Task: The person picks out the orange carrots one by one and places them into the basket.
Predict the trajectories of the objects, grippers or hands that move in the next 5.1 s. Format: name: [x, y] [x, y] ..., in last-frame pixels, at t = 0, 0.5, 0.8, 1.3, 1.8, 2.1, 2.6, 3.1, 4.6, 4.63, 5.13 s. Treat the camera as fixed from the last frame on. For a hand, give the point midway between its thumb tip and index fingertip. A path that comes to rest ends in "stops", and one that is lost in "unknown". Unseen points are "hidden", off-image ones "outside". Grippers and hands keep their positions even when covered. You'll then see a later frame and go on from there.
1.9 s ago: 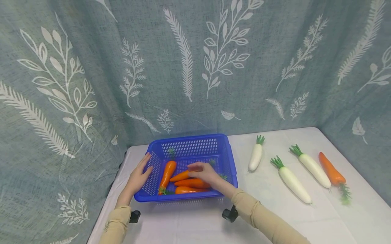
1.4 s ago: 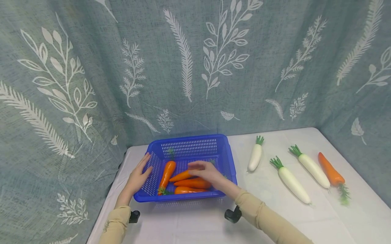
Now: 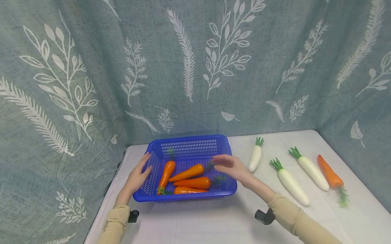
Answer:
right hand: [205, 161] [217, 153] [227, 150] [244, 148] [265, 148] [275, 148] [295, 148] [311, 152] [313, 164] stops

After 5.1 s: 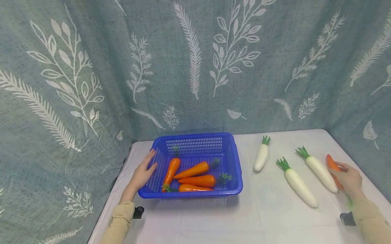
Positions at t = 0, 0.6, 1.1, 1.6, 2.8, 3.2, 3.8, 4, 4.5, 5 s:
orange carrot with green top: [337, 174] [337, 174] [337, 174] [338, 171] [323, 160] [314, 160] [298, 160] [294, 160] [282, 159] [271, 159]
right hand: [323, 165] [323, 165] [323, 166] [324, 163] [309, 153] [299, 152] [282, 151] [278, 152] [266, 151] [255, 150]

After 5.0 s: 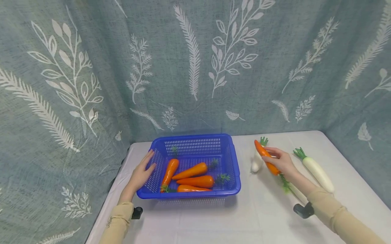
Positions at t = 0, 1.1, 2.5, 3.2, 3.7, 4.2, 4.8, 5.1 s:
orange carrot with green top: [268, 159] [243, 159] [207, 163] [197, 177] [193, 181] stops
right hand: [253, 151] [229, 151] [193, 155] [181, 172] [179, 179] [180, 182] stops

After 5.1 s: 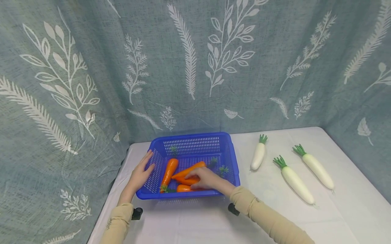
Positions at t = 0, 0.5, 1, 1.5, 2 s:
right hand: [180, 181] [178, 178] [179, 172] [182, 165] [198, 159]

